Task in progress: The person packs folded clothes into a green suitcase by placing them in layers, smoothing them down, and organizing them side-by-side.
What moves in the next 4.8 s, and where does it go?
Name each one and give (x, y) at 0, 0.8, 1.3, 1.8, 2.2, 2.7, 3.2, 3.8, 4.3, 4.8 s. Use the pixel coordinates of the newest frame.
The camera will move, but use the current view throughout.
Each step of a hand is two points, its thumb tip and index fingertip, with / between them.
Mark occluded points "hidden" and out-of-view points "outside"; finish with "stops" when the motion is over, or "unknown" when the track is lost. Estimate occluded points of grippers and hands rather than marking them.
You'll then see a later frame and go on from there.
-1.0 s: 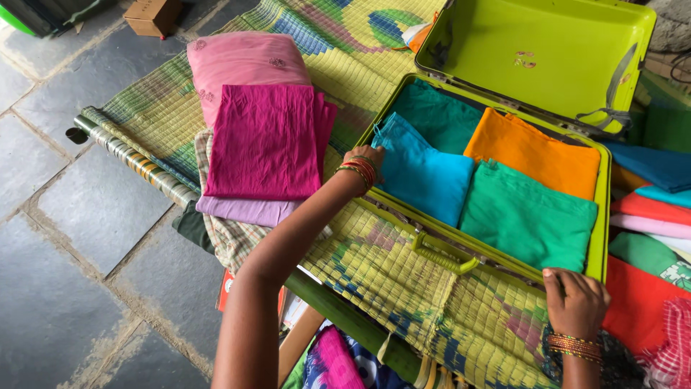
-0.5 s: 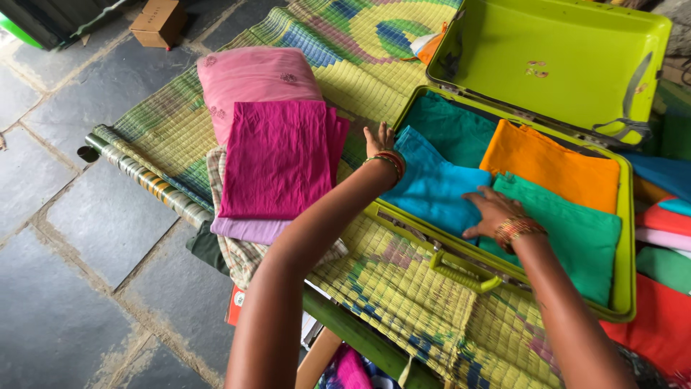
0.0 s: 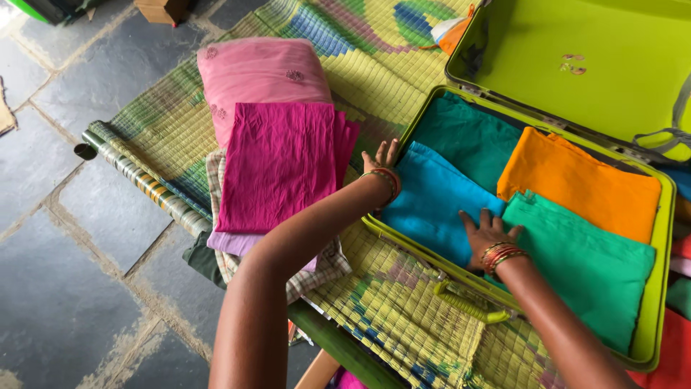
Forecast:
left hand: (374, 215)/(396, 170) (406, 188)/(432, 171) (403, 201)/(443, 195) (407, 180)/(419, 165) (404, 180)/(410, 169) (408, 183)/(414, 172) (407, 183)/(418, 170) (402, 190)/(424, 168) (464, 210)/(476, 181) (516, 291)/(541, 221)
right hand: (469, 268)/(463, 210) (465, 258)/(462, 212) (460, 261)/(461, 211) (460, 261)/(463, 213) (466, 266)/(467, 212) (460, 268)/(470, 198) (473, 264)/(465, 206) (545, 314)/(588, 263) (538, 309)/(583, 258) (540, 305)/(584, 254)

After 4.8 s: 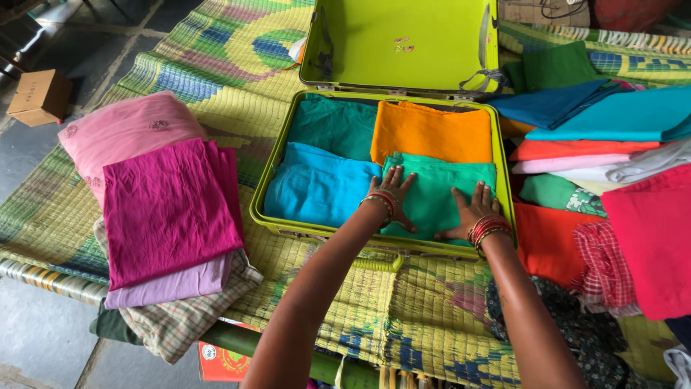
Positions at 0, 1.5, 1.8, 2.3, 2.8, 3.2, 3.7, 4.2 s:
left hand: (413, 235)/(413, 172) (417, 237)/(415, 174) (421, 234)/(417, 176) (410, 249)/(423, 186) (387, 238)/(418, 193) (377, 236)/(414, 195) (389, 232)/(415, 191) (394, 230)/(410, 191)
right hand: (437, 240)/(455, 186) (447, 168)/(471, 148) (446, 170)/(464, 153) (446, 171)/(464, 153) (446, 170)/(463, 154) (446, 170)/(463, 154) (444, 179)/(462, 157) (437, 233)/(439, 226)

